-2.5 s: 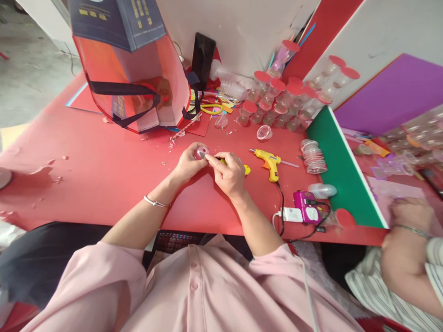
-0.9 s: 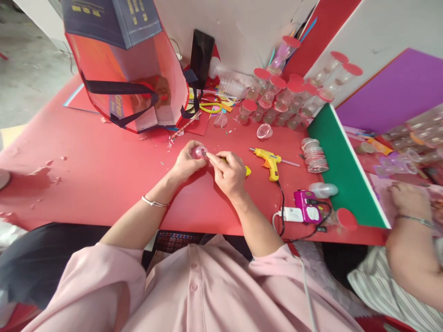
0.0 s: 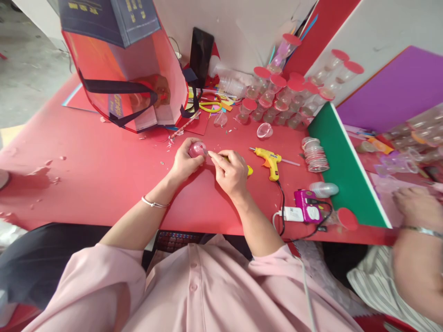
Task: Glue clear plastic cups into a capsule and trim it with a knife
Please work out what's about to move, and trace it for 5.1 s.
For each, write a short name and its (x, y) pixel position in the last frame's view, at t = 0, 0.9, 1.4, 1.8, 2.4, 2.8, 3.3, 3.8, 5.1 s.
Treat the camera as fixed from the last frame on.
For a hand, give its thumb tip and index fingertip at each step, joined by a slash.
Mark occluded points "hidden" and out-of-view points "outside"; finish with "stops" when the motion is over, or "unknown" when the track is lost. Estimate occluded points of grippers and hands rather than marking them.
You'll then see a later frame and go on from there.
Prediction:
small clear plastic cup: (198, 150) (198, 150) (198, 150) (197, 151) (199, 151) (198, 151) (198, 151) (198, 149) (207, 160)
left hand: (207, 157)/(201, 145) (207, 158)/(200, 146) (205, 158)/(201, 146) (206, 159)/(200, 147) (206, 162)/(202, 152) (203, 165)/(202, 154) (203, 163)/(201, 146) (203, 160)/(203, 143) (209, 169)/(213, 157)
right hand: (215, 159)/(208, 152) (216, 159)/(209, 152) (213, 160)/(206, 153) (222, 156)/(215, 149) (214, 160)/(205, 153) (216, 160)/(205, 153) (218, 159)/(209, 151) (218, 158)/(210, 151) (222, 155)/(218, 155)

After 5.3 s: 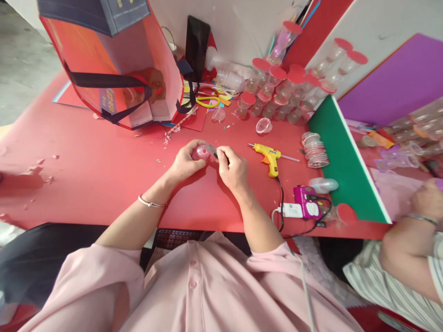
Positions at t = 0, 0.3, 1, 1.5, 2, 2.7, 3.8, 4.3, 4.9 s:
small clear plastic cup: (202, 153) (199, 151) (200, 151) (203, 154) (199, 149) (195, 147) (190, 143) stops
yellow and black utility knife: (226, 160) (227, 156) (225, 156) (224, 158) (226, 156) (224, 153) (211, 154) stops
left hand: (204, 163)/(208, 149) (203, 161)/(204, 146) (206, 161)/(204, 149) (208, 162)/(207, 149) (208, 157)/(202, 144) (210, 153)/(199, 143) (201, 149)/(193, 137) (198, 148)/(191, 136) (197, 149)/(190, 137)
right hand: (219, 151)/(215, 152) (223, 149)/(220, 149) (211, 153)/(217, 149) (214, 157)/(213, 149) (219, 156)/(219, 150) (217, 153)/(218, 146) (214, 160)/(206, 149) stops

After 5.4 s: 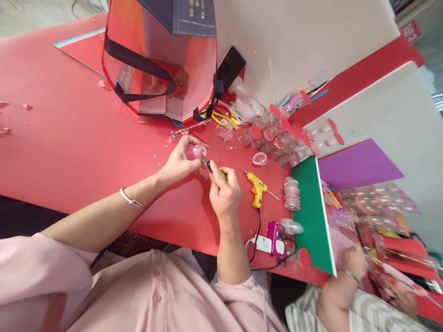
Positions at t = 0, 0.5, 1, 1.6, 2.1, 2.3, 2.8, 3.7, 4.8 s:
left hand: (202, 163)/(201, 148) (204, 165)/(204, 151) (203, 166)/(203, 150) (203, 167)/(205, 156) (202, 166)/(203, 159) (202, 168)/(204, 161) (212, 170)/(206, 157) (210, 170)/(204, 156) (212, 165)/(205, 148)

